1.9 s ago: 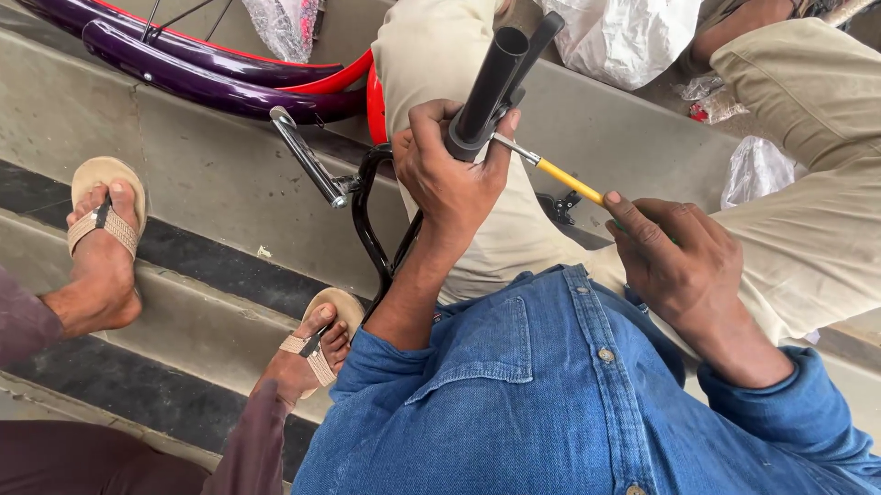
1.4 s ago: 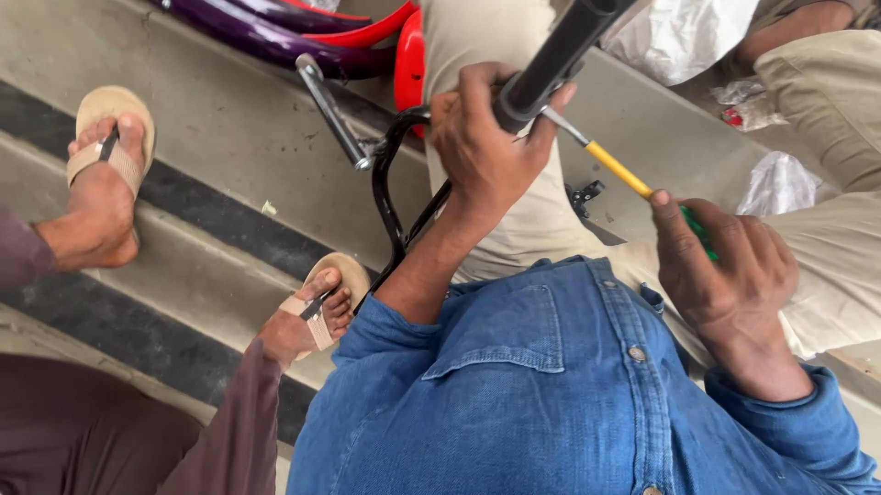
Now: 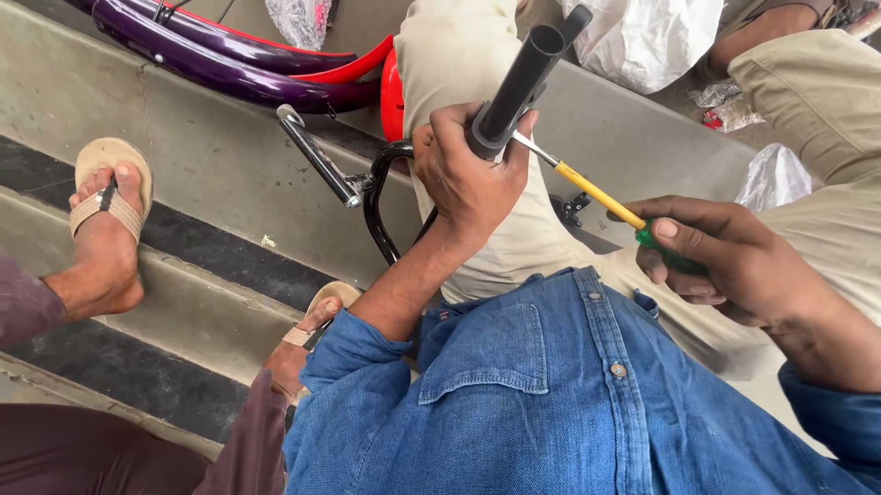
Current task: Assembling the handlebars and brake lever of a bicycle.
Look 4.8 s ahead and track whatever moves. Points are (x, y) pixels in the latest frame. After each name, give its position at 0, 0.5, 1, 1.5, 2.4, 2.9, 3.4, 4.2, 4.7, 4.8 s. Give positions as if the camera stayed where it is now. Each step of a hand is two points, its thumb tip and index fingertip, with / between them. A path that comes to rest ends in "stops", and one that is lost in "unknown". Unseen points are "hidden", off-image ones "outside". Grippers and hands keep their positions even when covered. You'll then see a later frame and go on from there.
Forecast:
black bicycle handlebar with brake lever: (429, 165) (427, 164) (454, 156) (465, 147) (473, 137) (475, 132) (474, 147) (492, 133) stops
yellow screwdriver with green handle: (619, 210) (627, 202) (628, 231) (627, 230) (624, 223) (642, 263) (637, 261) (630, 305) (648, 275) (655, 254)
left hand: (535, 123)/(483, 116) (533, 120)/(478, 115) (548, 132)/(486, 117) (555, 132)/(493, 121) (565, 122)/(506, 103) (564, 127)/(504, 104) (560, 134)/(507, 114) (554, 145)/(527, 112) (557, 142)/(514, 101) (554, 147)/(520, 105)
right hand: (662, 227)/(620, 219) (644, 232)/(657, 196) (653, 285)/(671, 237) (661, 263)/(639, 235) (670, 276)/(656, 226) (685, 281)/(658, 272) (667, 309)/(679, 264) (688, 331)/(649, 304) (665, 312)/(676, 263) (673, 291)/(687, 248)

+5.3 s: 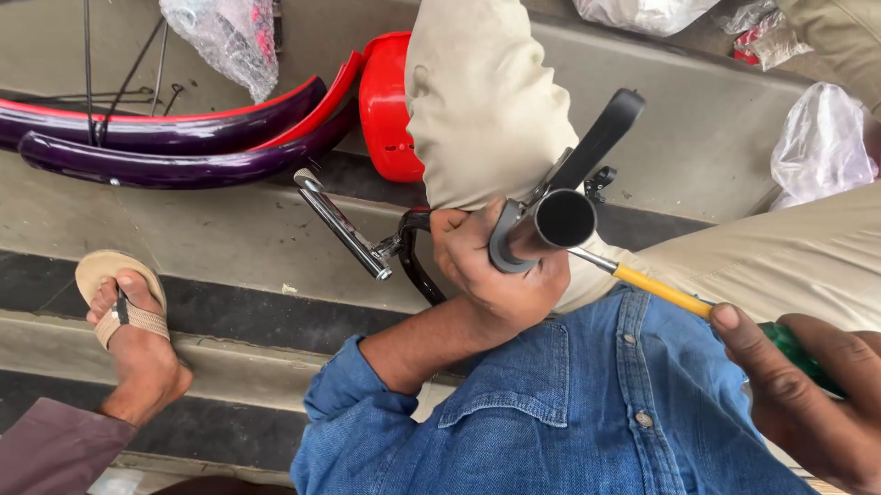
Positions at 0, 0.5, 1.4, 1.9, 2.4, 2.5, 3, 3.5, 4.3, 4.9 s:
black bicycle handlebar with brake lever: (475, 241) (460, 250) (458, 256) (456, 256) (451, 237) (444, 249) (446, 256) (446, 235) (410, 318) hidden
yellow screwdriver with green handle: (695, 305) (670, 297) (674, 283) (671, 294) (695, 304) (678, 297) (684, 301) (679, 276) (687, 139) (597, 212)
left hand: (545, 218)/(499, 210) (555, 208)/(497, 209) (558, 204)/(501, 212) (549, 203)/(486, 210) (536, 196)/(480, 196) (542, 196)/(474, 204) (545, 202)/(480, 214) (524, 205)/(483, 192) (508, 308)/(432, 287) unknown
right hand: (751, 347)/(721, 314) (685, 356)/(698, 296) (716, 305)/(694, 276) (732, 327)/(695, 303) (721, 355)/(696, 304) (709, 336)/(694, 306) (716, 348)/(707, 289) (751, 323)/(717, 289) (685, 153)/(701, 137) (673, 284)/(693, 199)

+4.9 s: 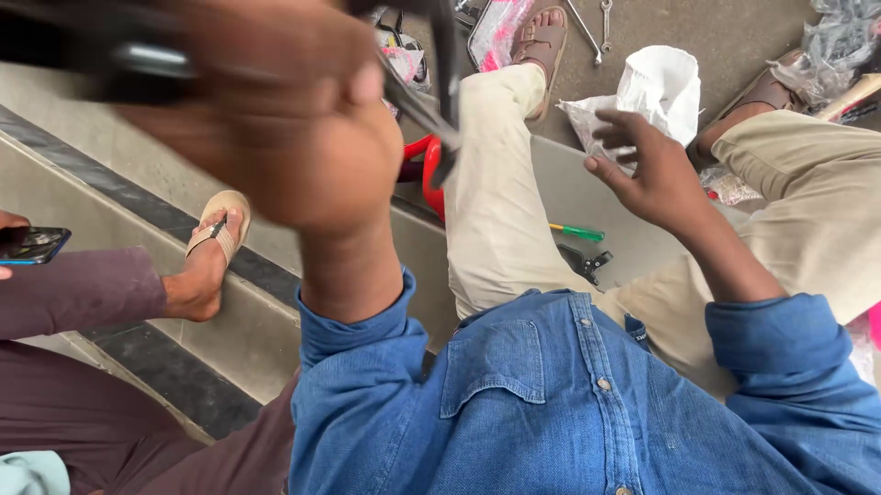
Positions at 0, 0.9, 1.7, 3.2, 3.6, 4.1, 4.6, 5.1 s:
black bicycle handlebar with brake lever: (303, 55) (568, 103) (556, 134) (587, 141) (609, 133) (677, 236) (615, 76) (561, 126)
left hand: (343, 90)/(237, 1) (405, 156)/(417, 182) (448, 178)/(442, 91) (459, 132)/(463, 104) (449, 145)/(416, 136) (446, 189)/(437, 194) (447, 175)/(433, 137) (441, 186)/(437, 108)
right hand: (587, 167)/(601, 118) (670, 173)/(698, 180) (672, 195)/(696, 215) (620, 224)/(651, 219) (632, 236)/(703, 197) (793, 197)/(808, 197) (737, 152)/(749, 142) (655, 154)/(644, 154)

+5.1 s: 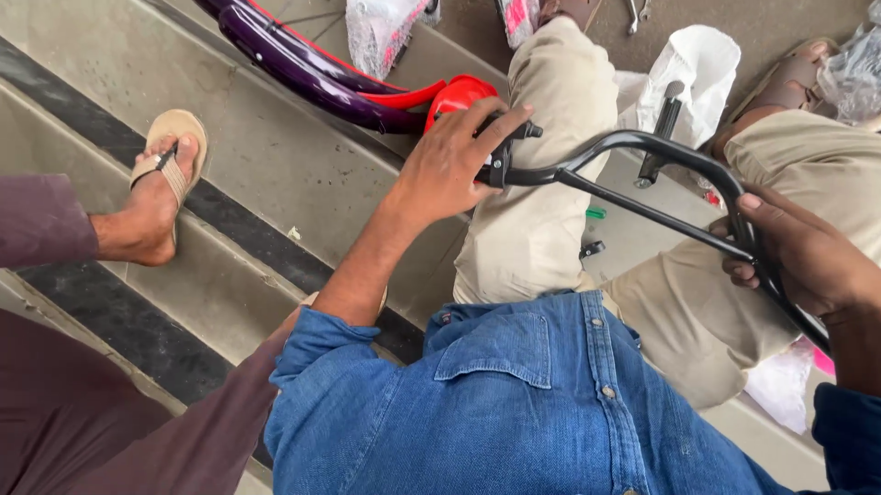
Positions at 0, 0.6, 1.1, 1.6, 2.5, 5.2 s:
black bicycle handlebar with brake lever: (654, 151) (662, 155) (628, 158) (643, 161) (616, 159) (584, 200)
left hand: (499, 193)/(528, 109) (490, 218)/(505, 131) (472, 232)/(473, 191) (486, 231)/(479, 201) (634, 233)/(637, 139) (617, 180)/(610, 172)
right hand: (742, 200)/(719, 191) (718, 224)/(742, 177) (694, 196)/(702, 145) (703, 192)/(712, 152) (669, 198)/(676, 201) unknown

